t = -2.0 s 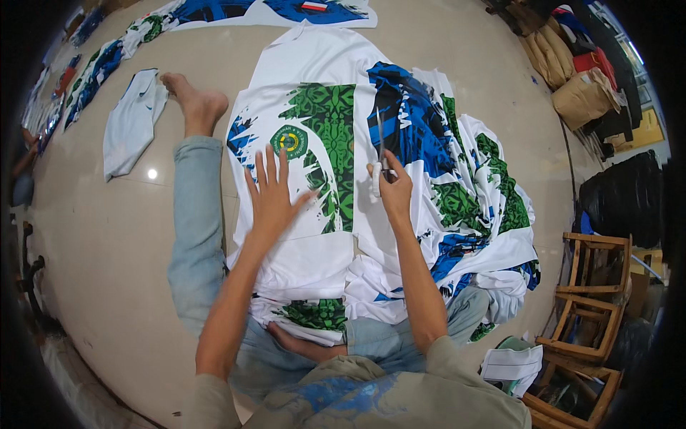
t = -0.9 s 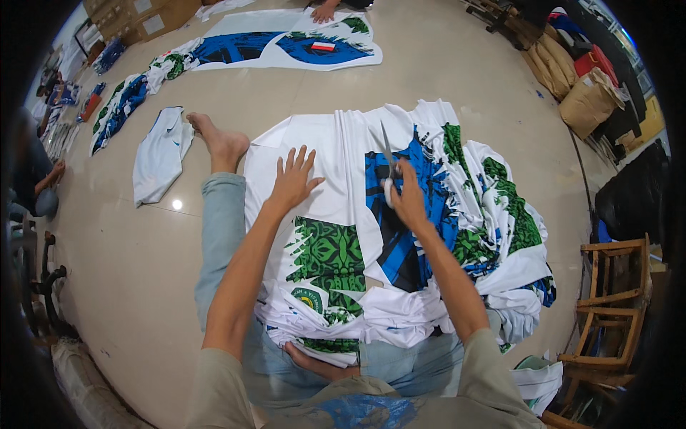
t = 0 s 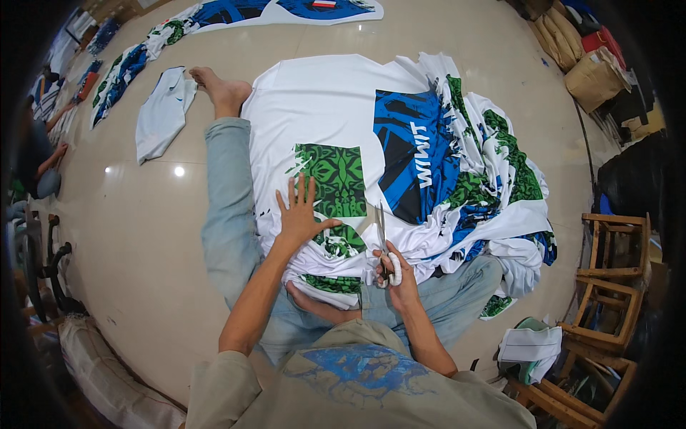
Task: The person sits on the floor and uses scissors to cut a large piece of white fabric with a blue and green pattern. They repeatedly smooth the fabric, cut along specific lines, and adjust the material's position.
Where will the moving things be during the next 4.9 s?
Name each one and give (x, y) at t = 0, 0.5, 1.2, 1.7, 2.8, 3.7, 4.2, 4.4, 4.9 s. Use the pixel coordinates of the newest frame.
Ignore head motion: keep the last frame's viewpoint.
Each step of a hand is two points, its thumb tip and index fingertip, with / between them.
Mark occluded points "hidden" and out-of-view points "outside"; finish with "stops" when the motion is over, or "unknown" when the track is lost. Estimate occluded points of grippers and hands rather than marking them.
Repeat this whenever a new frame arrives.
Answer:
white-handled scissors: (385, 247) (370, 216) (368, 218) (368, 202) (364, 194) (364, 168) (364, 150) (363, 134) (361, 119)
right hand: (386, 259)/(387, 242) (370, 227)/(373, 207) (361, 226)/(368, 210) (362, 211)/(367, 196) (358, 198)/(364, 186) (359, 175)/(362, 163) (361, 155)/(361, 147) (359, 139)/(359, 134) (355, 121)/(357, 118)

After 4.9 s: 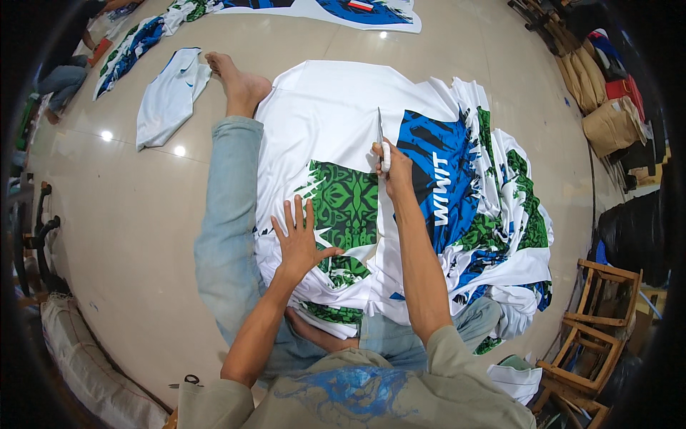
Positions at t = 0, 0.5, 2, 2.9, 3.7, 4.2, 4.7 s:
white-handled scissors: (383, 142) (372, 126) (372, 144) (462, 267) (459, 268) (461, 271) (461, 273)
white fabric panel with green pattern and badge: (333, 202) (332, 202) (323, 198) (342, 282) (336, 273) (311, 232) (232, 188)
right hand: (377, 143)/(378, 139) (368, 125)/(367, 123) (368, 140)/(362, 148) (469, 279)/(462, 268) stops

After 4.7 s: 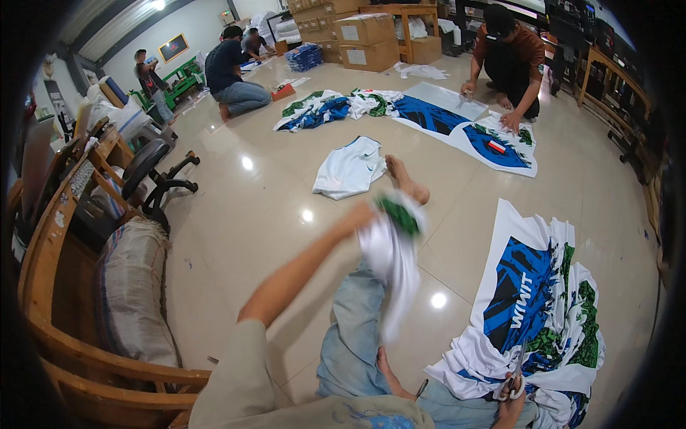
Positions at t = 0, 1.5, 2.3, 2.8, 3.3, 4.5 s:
white and blue fabric printed WIWIT: (520, 302) (443, 314) (449, 300) (444, 291) (438, 272) hidden
left hand: (390, 212)/(377, 200) (432, 280)/(426, 268) (426, 319)/(431, 310) (453, 321)/(439, 276) (423, 282)/(412, 263) (443, 79)/(442, 40)

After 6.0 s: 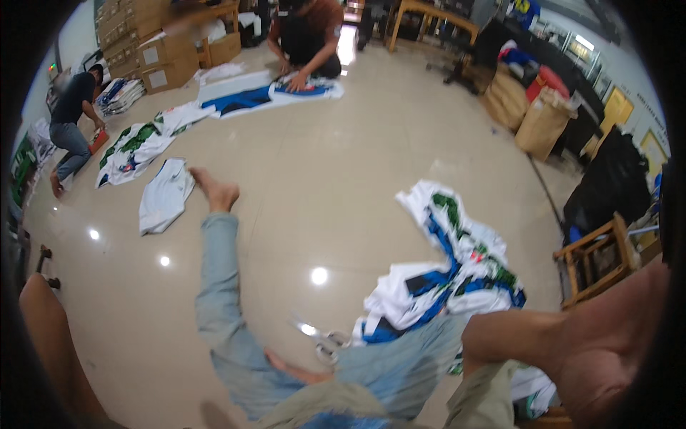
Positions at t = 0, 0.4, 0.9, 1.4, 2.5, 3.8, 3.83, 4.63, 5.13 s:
long blue and green fabric printed FADEL: (456, 268) (456, 268) (456, 275) (364, 266) (250, 232) (323, 308) (325, 305) (382, 237) (351, 248)
left hand: (229, 173)/(205, 161) (237, 177)/(207, 164) (224, 200)/(197, 180) (272, 284)/(265, 275) (40, 203)/(48, 200) (261, 270)/(245, 240) (261, 272)/(246, 242) (174, 220)/(173, 207) (182, 242)/(178, 234)
right hand: (613, 251)/(638, 206) (574, 199)/(602, 146) (395, 283)/(403, 276) (222, 336)/(216, 322) (522, 237)/(524, 225) (435, 284)/(464, 254) (439, 285)/(467, 257) (569, 216)/(569, 211) (504, 278)/(521, 257)

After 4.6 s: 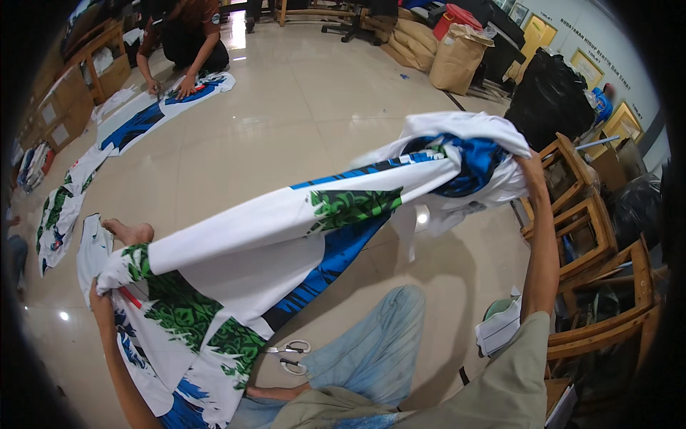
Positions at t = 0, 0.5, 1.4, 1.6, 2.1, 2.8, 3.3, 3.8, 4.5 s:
long blue and green fabric printed FADEL: (289, 247) (271, 258) (295, 254) (285, 273) (317, 261) (299, 253) (327, 272) (290, 285) (288, 241)
left hand: (105, 287)/(100, 274) (123, 303)/(117, 295) (89, 306)/(94, 301) (102, 319)/(104, 314) (150, 321)/(122, 311) (167, 317)/(130, 309) (162, 321)/(131, 311) (164, 319)/(131, 310) (165, 315)/(132, 309)
right hand: (510, 154)/(508, 148) (452, 232)/(465, 205) (417, 172)/(438, 132) (402, 264)/(427, 227) (501, 149)/(491, 146) (433, 242)/(442, 232) (520, 136)/(531, 120) (405, 238)/(414, 229) (410, 233)/(404, 228)

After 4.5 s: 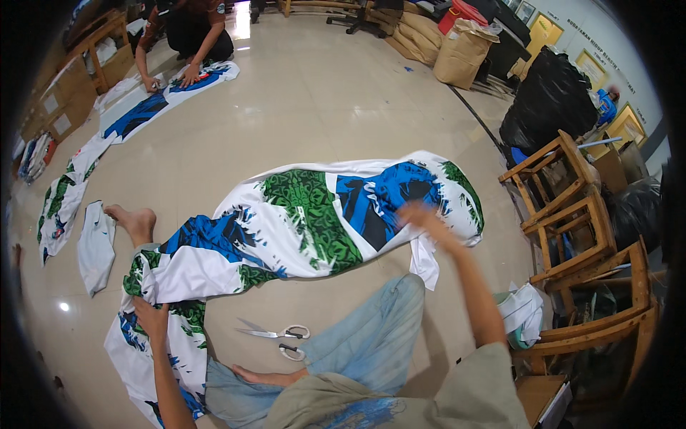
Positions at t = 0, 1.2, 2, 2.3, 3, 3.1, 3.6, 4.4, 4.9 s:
long blue and green fabric printed FADEL: (295, 225) (282, 297) (230, 214) (263, 195) (266, 183) (249, 195) (258, 227) (210, 260) (289, 274)
left hand: (169, 297)/(137, 291) (175, 271)/(157, 258) (134, 153)/(113, 146) (217, 259)/(183, 247) (158, 265)/(171, 252) (123, 283)/(137, 267) (97, 316)/(104, 305) (120, 382)/(122, 372) (133, 339)/(119, 335)
right hand: (415, 222)/(409, 217) (440, 228)/(448, 207) (334, 154)/(344, 124) (332, 247)/(332, 222) (279, 249)/(262, 248) (287, 228)/(270, 224) (384, 271)/(378, 265) (432, 228)/(429, 223) (411, 239)/(421, 223)

